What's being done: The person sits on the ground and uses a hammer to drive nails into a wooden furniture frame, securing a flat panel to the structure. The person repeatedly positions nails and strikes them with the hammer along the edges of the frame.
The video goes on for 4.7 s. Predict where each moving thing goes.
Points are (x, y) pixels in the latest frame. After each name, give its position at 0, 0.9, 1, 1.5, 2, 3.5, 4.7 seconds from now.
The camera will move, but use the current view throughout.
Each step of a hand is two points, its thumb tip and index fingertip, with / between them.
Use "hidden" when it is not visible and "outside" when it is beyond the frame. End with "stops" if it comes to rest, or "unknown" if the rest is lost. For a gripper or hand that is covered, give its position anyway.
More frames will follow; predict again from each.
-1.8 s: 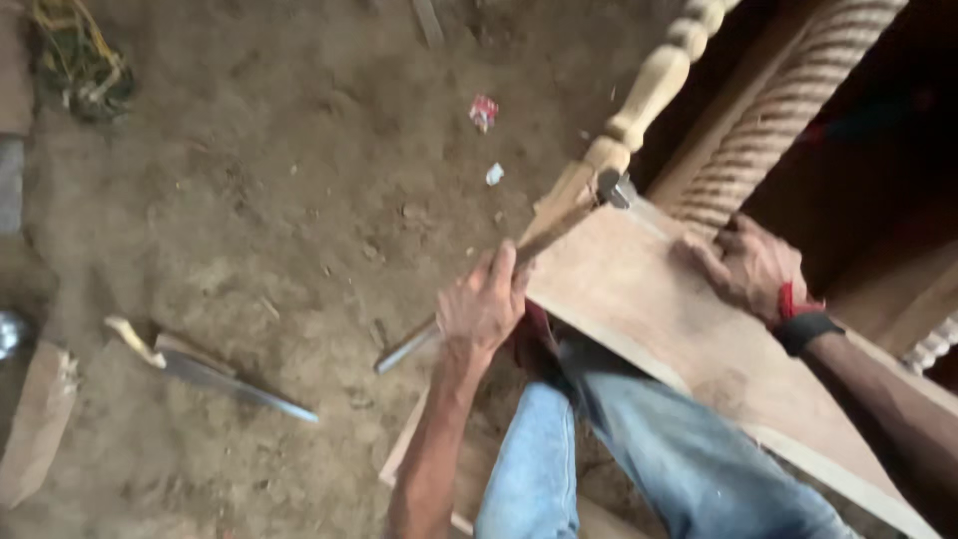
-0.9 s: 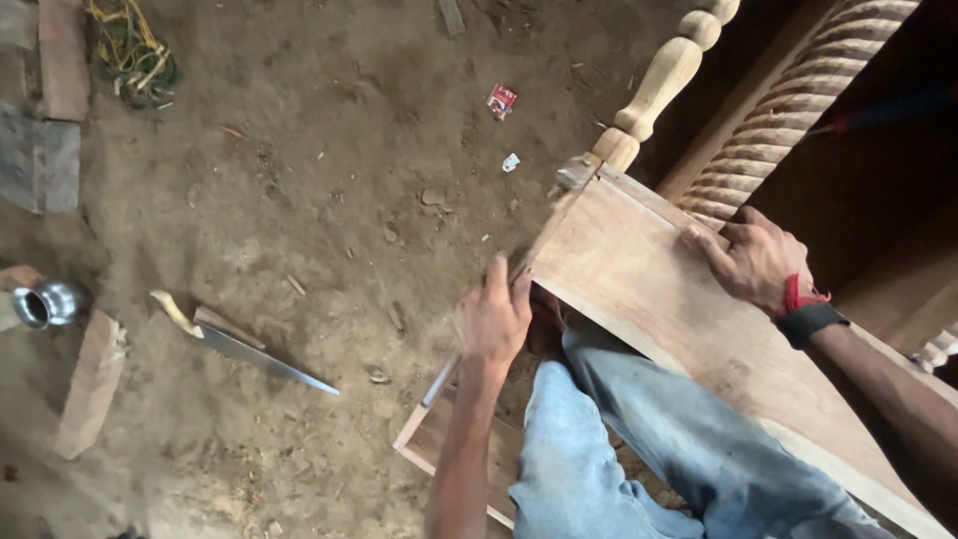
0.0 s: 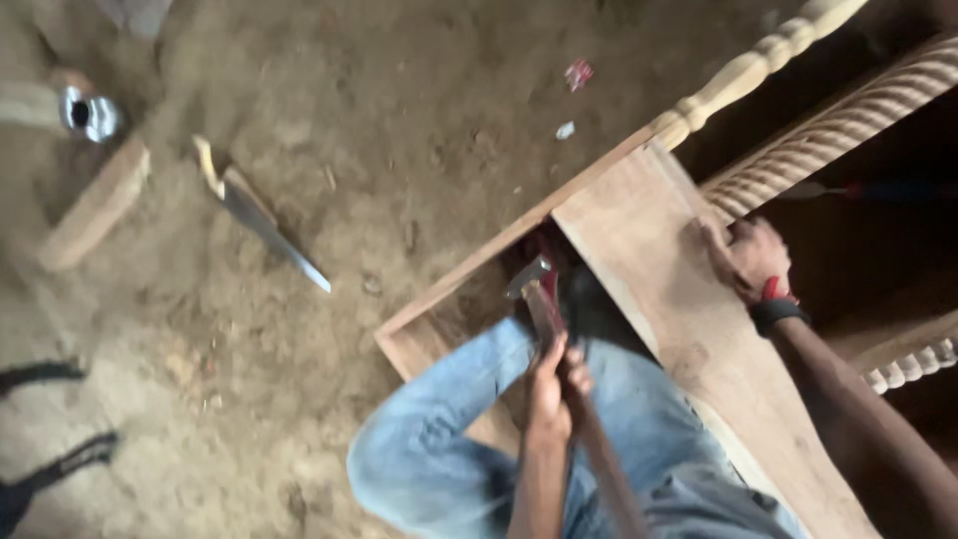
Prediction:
hammer with wooden handle: (566, 374) (572, 333) (566, 325) (570, 321) (559, 316) (586, 351) hidden
left hand: (557, 340)/(560, 337) (602, 324)/(586, 315) (598, 321)/(584, 313) (597, 334)/(587, 344) (586, 312)/(577, 301) (600, 326)/(595, 323) (588, 291)/(576, 290)
right hand: (691, 217)/(723, 235) (626, 142)/(640, 120) (629, 142)/(641, 120) (650, 148)/(641, 129) (652, 146)/(644, 120) (655, 155)/(661, 102) (660, 148)/(666, 103)

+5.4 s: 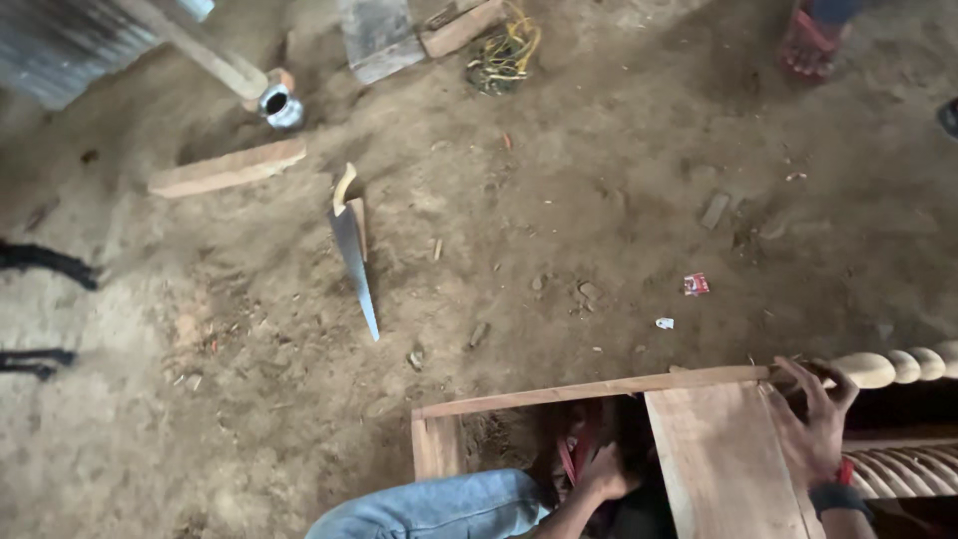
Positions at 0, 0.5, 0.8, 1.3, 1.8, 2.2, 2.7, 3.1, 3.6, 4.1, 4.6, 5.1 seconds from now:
hammer with wooden handle: hidden hidden (599, 509) outside (595, 536) (555, 523) (487, 301) (559, 366) (579, 376) (592, 378) (619, 377) (614, 380)
bunch of dark nails: hidden hidden hidden hidden hidden hidden (821, 406) (767, 381) (775, 386) stops
left hand: (657, 471)/(651, 453) (657, 485)/(643, 468) (627, 516)/(615, 512) outside outside outside/(551, 529) (493, 393)/(487, 353) (557, 389)/(550, 383) (580, 398)/(567, 400) (587, 399)/(573, 397) (620, 387)/(613, 379) (615, 390)/(609, 382)
right hand: (758, 389)/(777, 356) (769, 393)/(785, 359) (769, 392)/(787, 359) (753, 395)/(778, 359) (739, 377)/(767, 360) (845, 380)/(878, 370) (826, 381)/(823, 360) (767, 355)/(758, 347) (739, 394)/(740, 390) (735, 400)/(738, 394) (733, 407)/(734, 372) (731, 401)/(737, 396)

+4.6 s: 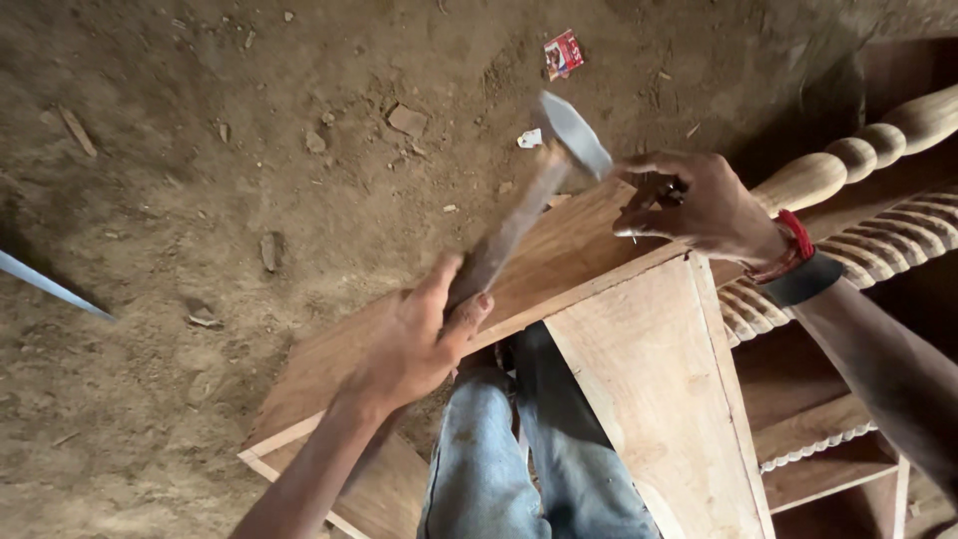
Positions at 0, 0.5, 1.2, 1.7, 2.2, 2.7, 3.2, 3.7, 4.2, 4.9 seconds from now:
hammer with wooden handle: (482, 269) (475, 269) (446, 227) (457, 224) (466, 280) (389, 186) (195, 107) (184, 127) (437, 251) (253, 161)
thin steel nail: (633, 235) (631, 235) (625, 237) (620, 239) (611, 226) (606, 226) (606, 226) (606, 226) (606, 226) hidden
left hand: (490, 294)/(474, 267) (482, 294)/(469, 266) (456, 268)/(447, 254) (453, 261)/(453, 247) (465, 309)/(460, 296) (401, 235)/(392, 218) (330, 184)/(330, 204) (266, 177)/(287, 201) (437, 252)/(418, 254) (310, 237)/(304, 227)
right hand: (624, 225)/(618, 168) (622, 220)/(625, 204) (622, 229)/(613, 171) (619, 234)/(612, 162) (615, 233)/(607, 162) (696, 138)/(703, 141) (690, 135)/(703, 146) (686, 141)/(704, 150) (683, 143)/(700, 142) (683, 147)/(696, 145)

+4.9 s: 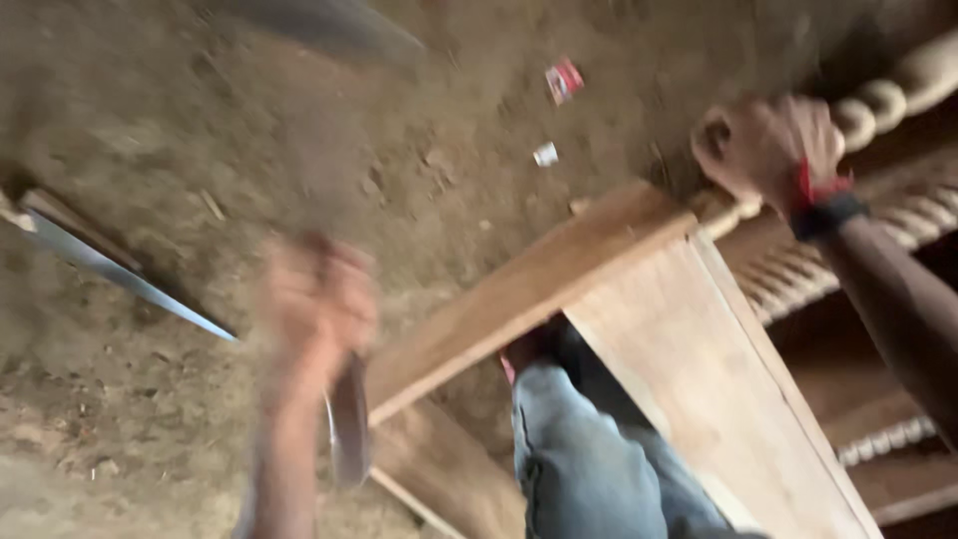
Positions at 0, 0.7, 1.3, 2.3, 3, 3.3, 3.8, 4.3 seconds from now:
hammer with wooden handle: (325, 210) (523, 305) (443, 263) (249, 145) (516, 331) (148, 136) (348, 188) (511, 318)
left hand: (367, 260)/(365, 254) (435, 249)/(428, 253) (442, 286)/(450, 298) (314, 212)/(321, 225) (516, 339)/(498, 297) (244, 205)/(263, 229) (426, 217)/(415, 225) (513, 349)/(513, 304)

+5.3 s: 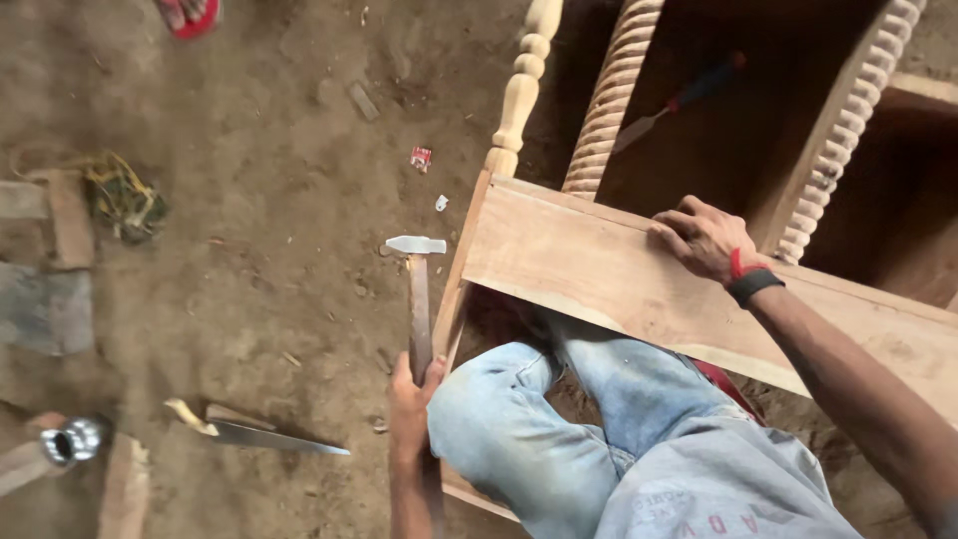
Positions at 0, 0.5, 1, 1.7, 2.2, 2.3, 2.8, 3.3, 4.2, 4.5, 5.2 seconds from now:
hammer with wooden handle: (421, 352) (459, 278) (455, 243) (485, 192) (468, 197) (475, 198) (504, 186) (428, 165) (484, 140) (481, 119) (488, 111)
thin steel nail: hidden hidden hidden hidden (614, 217) (613, 220) (611, 219) (554, 190) (562, 172) stops
bunch of dark nails: hidden hidden hidden (633, 208) (636, 217) (636, 219) (640, 227) (573, 217) (578, 223) stops
left hand: (439, 358)/(431, 363) (464, 297)/(442, 273) (462, 262)/(440, 237) (495, 206)/(479, 181) (469, 213)/(457, 192) (478, 216)/(465, 199) (503, 200)/(499, 184) (427, 185)/(420, 173) (482, 151)/(507, 112) (489, 134)/(510, 94) (492, 122)/(524, 84)
right hand: (653, 226)/(652, 217) (639, 229)/(629, 217) (649, 205)/(643, 181) (630, 206)/(622, 198) (609, 217)/(607, 221) (609, 218)/(607, 221) (612, 222)/(609, 224) (552, 200)/(551, 194) (548, 217)/(591, 167) stops

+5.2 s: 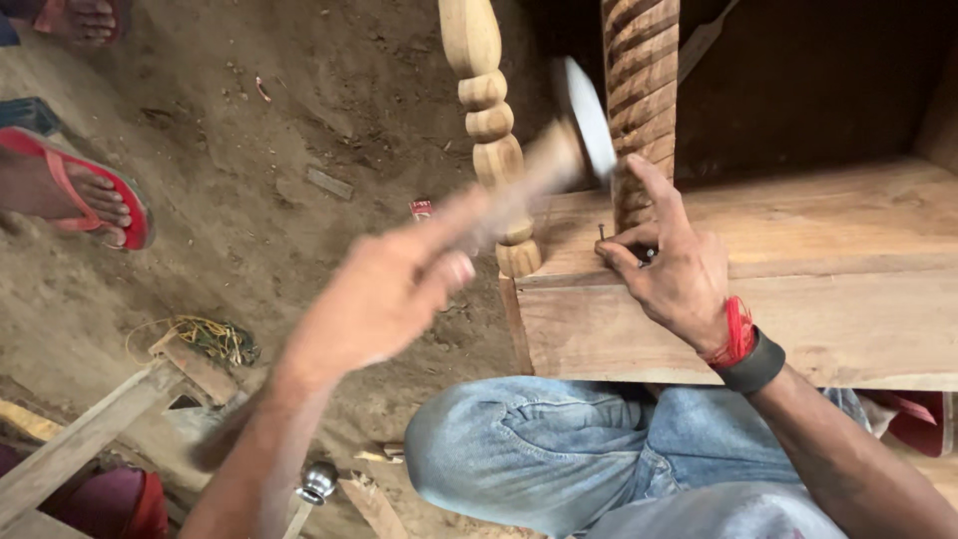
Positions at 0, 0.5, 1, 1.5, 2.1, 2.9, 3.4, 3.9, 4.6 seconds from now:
hammer with wooden handle: (457, 237) (447, 247) (388, 162) (463, 275) (455, 261) (349, 137) (288, 108) (463, 277) (217, 108)
left hand: (469, 244)/(486, 160) (482, 247)/(498, 165) (427, 214)/(412, 130) (466, 270)/(472, 197) (460, 279)/(465, 215) (375, 188)/(374, 84) (364, 179)/(347, 85) (444, 260)/(457, 184) (369, 215)/(377, 185)
right hand: (602, 247)/(644, 151) (600, 252)/(644, 160) (595, 249)/(649, 153) (956, 407)/outside (956, 356)/(924, 283) (951, 360)/(907, 284) (928, 352)/(878, 287) (931, 347)/(878, 286) (946, 336)/(874, 270)

